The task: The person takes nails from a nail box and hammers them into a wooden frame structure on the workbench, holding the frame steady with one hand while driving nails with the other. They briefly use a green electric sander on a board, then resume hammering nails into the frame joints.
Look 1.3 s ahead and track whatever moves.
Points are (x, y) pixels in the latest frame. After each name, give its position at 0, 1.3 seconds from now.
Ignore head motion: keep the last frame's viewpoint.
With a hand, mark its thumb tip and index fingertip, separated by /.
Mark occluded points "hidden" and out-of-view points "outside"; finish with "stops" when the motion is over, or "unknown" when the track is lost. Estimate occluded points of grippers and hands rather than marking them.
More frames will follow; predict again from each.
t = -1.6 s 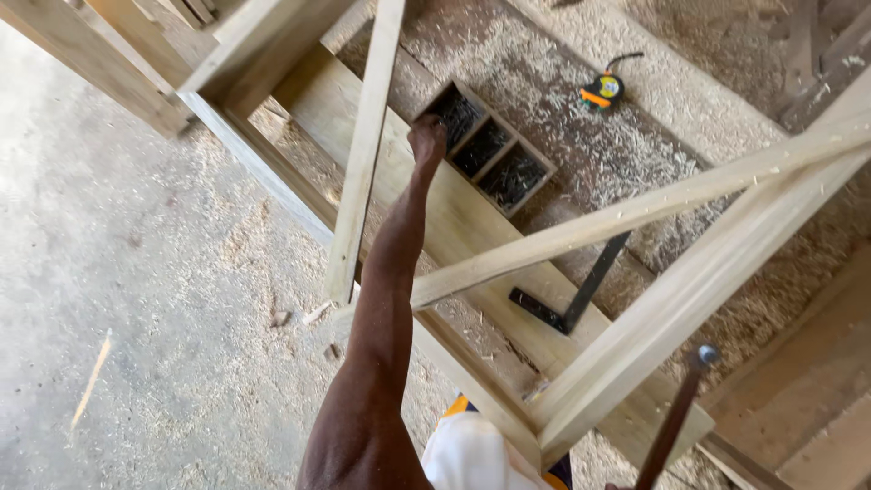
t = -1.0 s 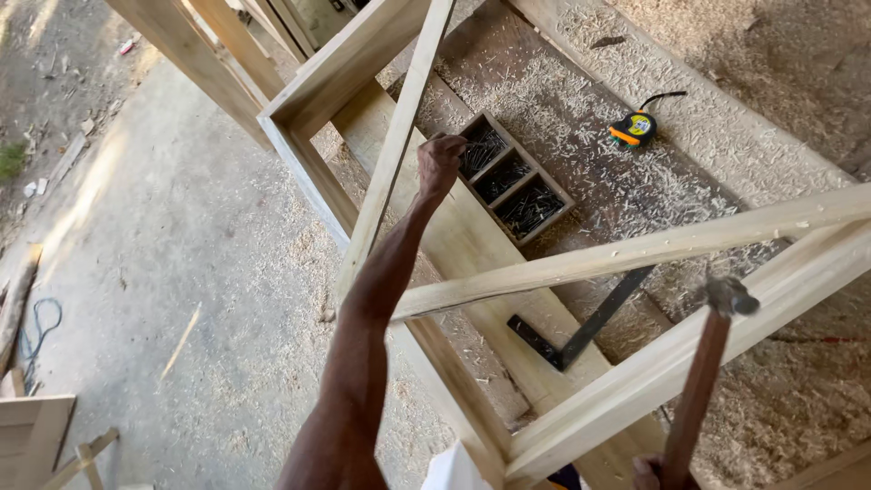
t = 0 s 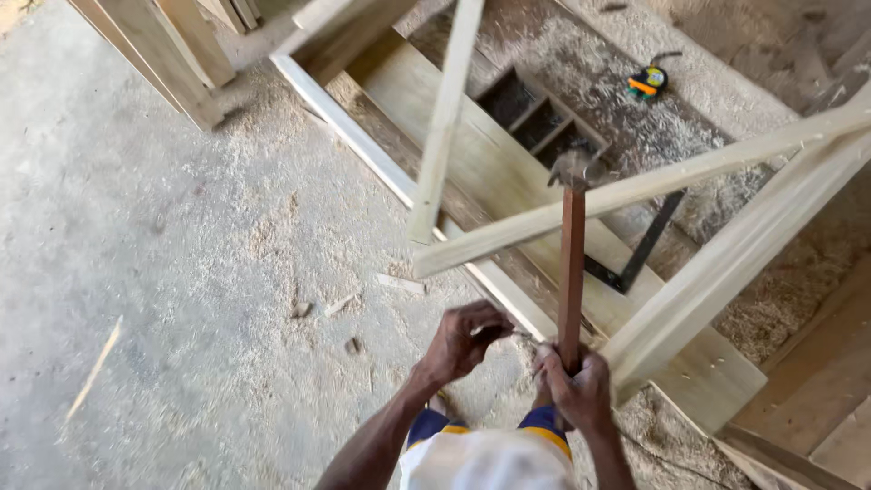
claw hammer with wooden handle: (572, 265) (237, 69)
left hand: (502, 331)/(507, 325) (227, 119)/(234, 118)
right hand: (545, 348)/(541, 347) (254, 124)/(261, 131)

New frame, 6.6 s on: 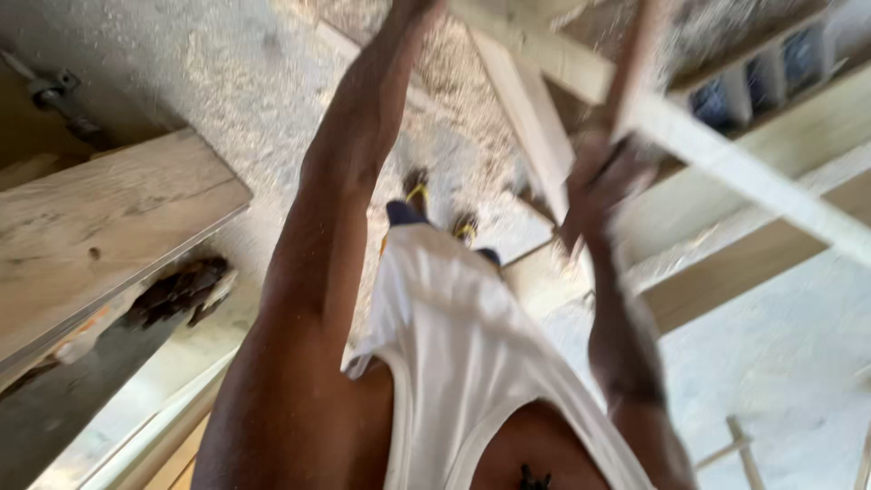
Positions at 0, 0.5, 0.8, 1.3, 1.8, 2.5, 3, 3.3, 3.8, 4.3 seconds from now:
claw hammer with wooden handle: (634, 68) (704, 160) (622, 110) (530, 260) (611, 388) (685, 382) (783, 327) outside outside outside
right hand: (598, 139)/(584, 144) (752, 63)/(731, 70) (586, 150)/(588, 156) (533, 285)/(537, 294) (606, 401)/(606, 404) (676, 387)/(673, 397) (772, 336)/(778, 347) (863, 282)/outside outside outside

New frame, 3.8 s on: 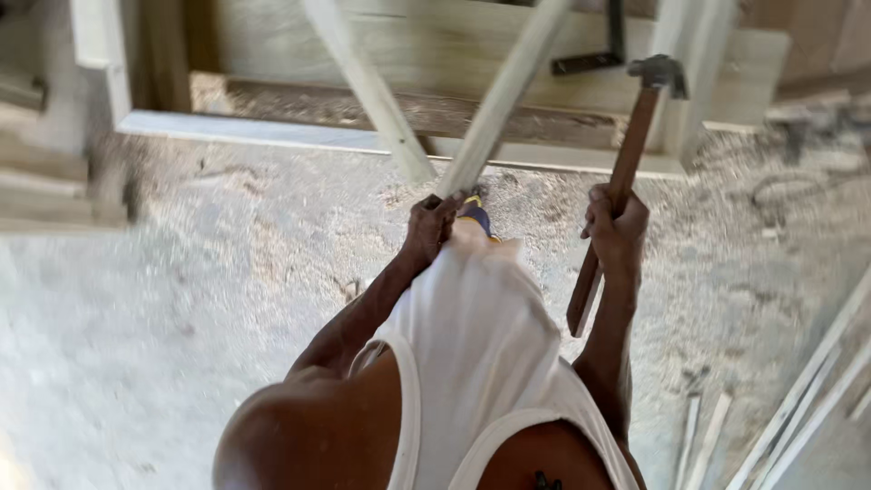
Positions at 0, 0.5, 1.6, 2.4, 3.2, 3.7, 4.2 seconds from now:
claw hammer with wooden handle: (626, 166) (604, 62) (591, 150) (546, 162) (593, 136) (696, 81) (717, 140)
left hand: (455, 197)/(447, 215) (451, 189)/(448, 210) (453, 162)/(445, 156) (464, 139)/(467, 128) (479, 141)/(466, 131) (479, 151)/(473, 147) (478, 156)/(475, 149)
right hand: (593, 194)/(592, 198) (576, 77)/(578, 89) (608, 185)/(611, 193) (577, 197)/(588, 201) (609, 175)/(601, 189) (655, 153)/(641, 172) (680, 137)/(663, 162)

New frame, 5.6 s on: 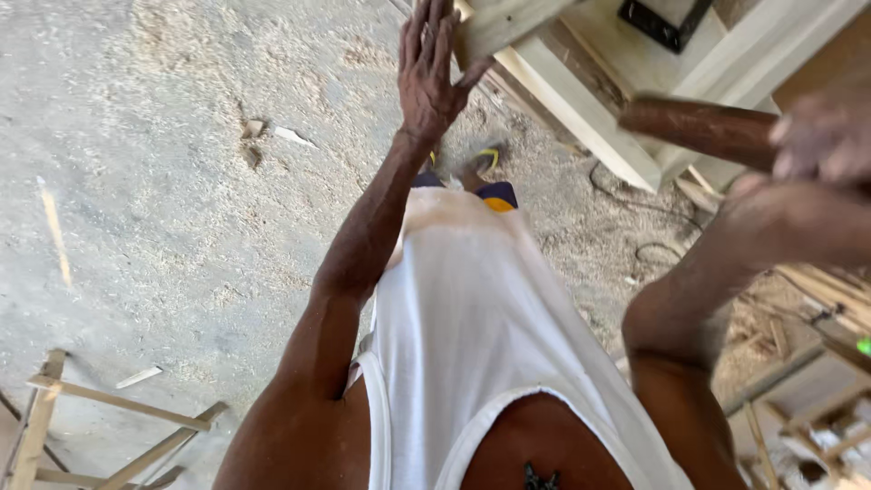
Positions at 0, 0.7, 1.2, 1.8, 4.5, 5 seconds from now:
claw hammer with wooden handle: (762, 139) (573, 123) (640, 195) (625, 175) outside (690, 216)
black metal try square: (689, 24) (689, 24) (689, 24) (689, 24) (689, 24) (637, 57)
left hand: (492, 60)/(453, 7) outside unknown
right hand: (647, 141)/(630, 141) (567, 145)/(571, 155) (618, 202)/(611, 220) (611, 185)/(605, 204) outside (691, 219)/(697, 216)

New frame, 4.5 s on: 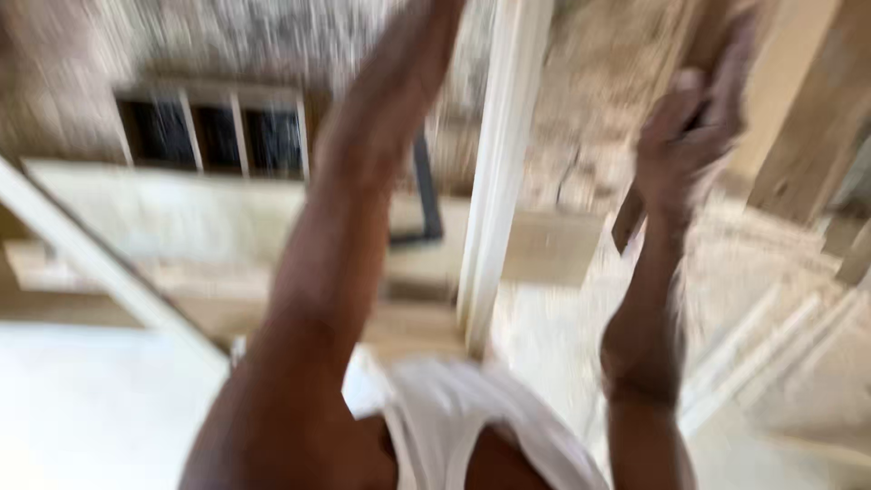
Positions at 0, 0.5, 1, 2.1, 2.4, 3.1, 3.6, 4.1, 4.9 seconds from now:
claw hammer with wooden handle: (687, 88) (590, 304) (574, 345) (580, 305) (584, 237) (634, 5) outside (625, 118) (601, 290)
black metal try square: (427, 201) (428, 237) hidden (474, 290) (459, 282) (422, 264) (443, 271) (461, 273) (454, 244)
right hand: (691, 78)/(745, 32) (586, 312)/(601, 294) (580, 340)/(594, 322) (572, 315)/(580, 292) (577, 258)/(561, 261) (608, 18)/(618, 13) outside unknown

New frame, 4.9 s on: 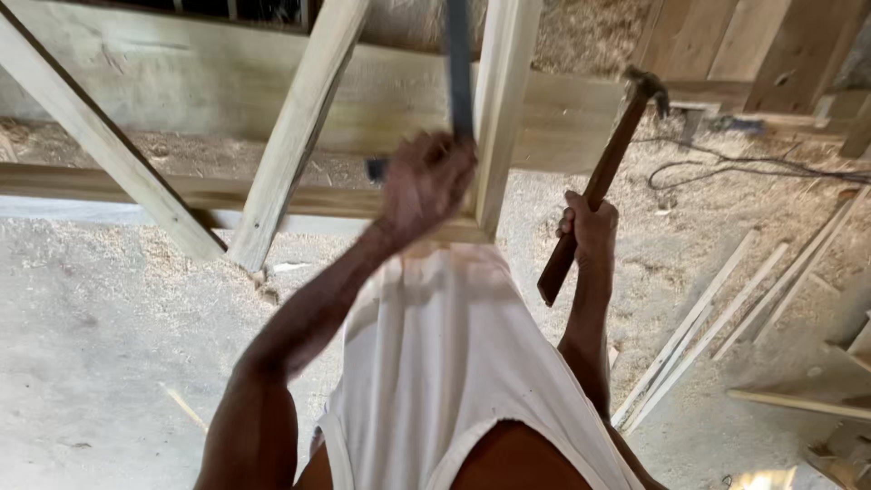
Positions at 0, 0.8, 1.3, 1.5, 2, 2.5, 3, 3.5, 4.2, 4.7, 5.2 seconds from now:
claw hammer with wooden handle: (602, 180) (603, 72) (612, 91) (616, 99) (626, 118) (595, 157) outside outside hidden hidden (662, 81)
black metal try square: (460, 95) outside outside outside (475, 162) (472, 193) outside outside outside outside (469, 98)
left hand: (461, 161)/(459, 139) outside outside (405, 31)/outside (462, 234)/(464, 230) (457, 235)/(464, 230) outside outside outside outside (452, 168)/(457, 151)
right hand: (572, 193)/(572, 205) (572, 110)/(581, 120) unknown

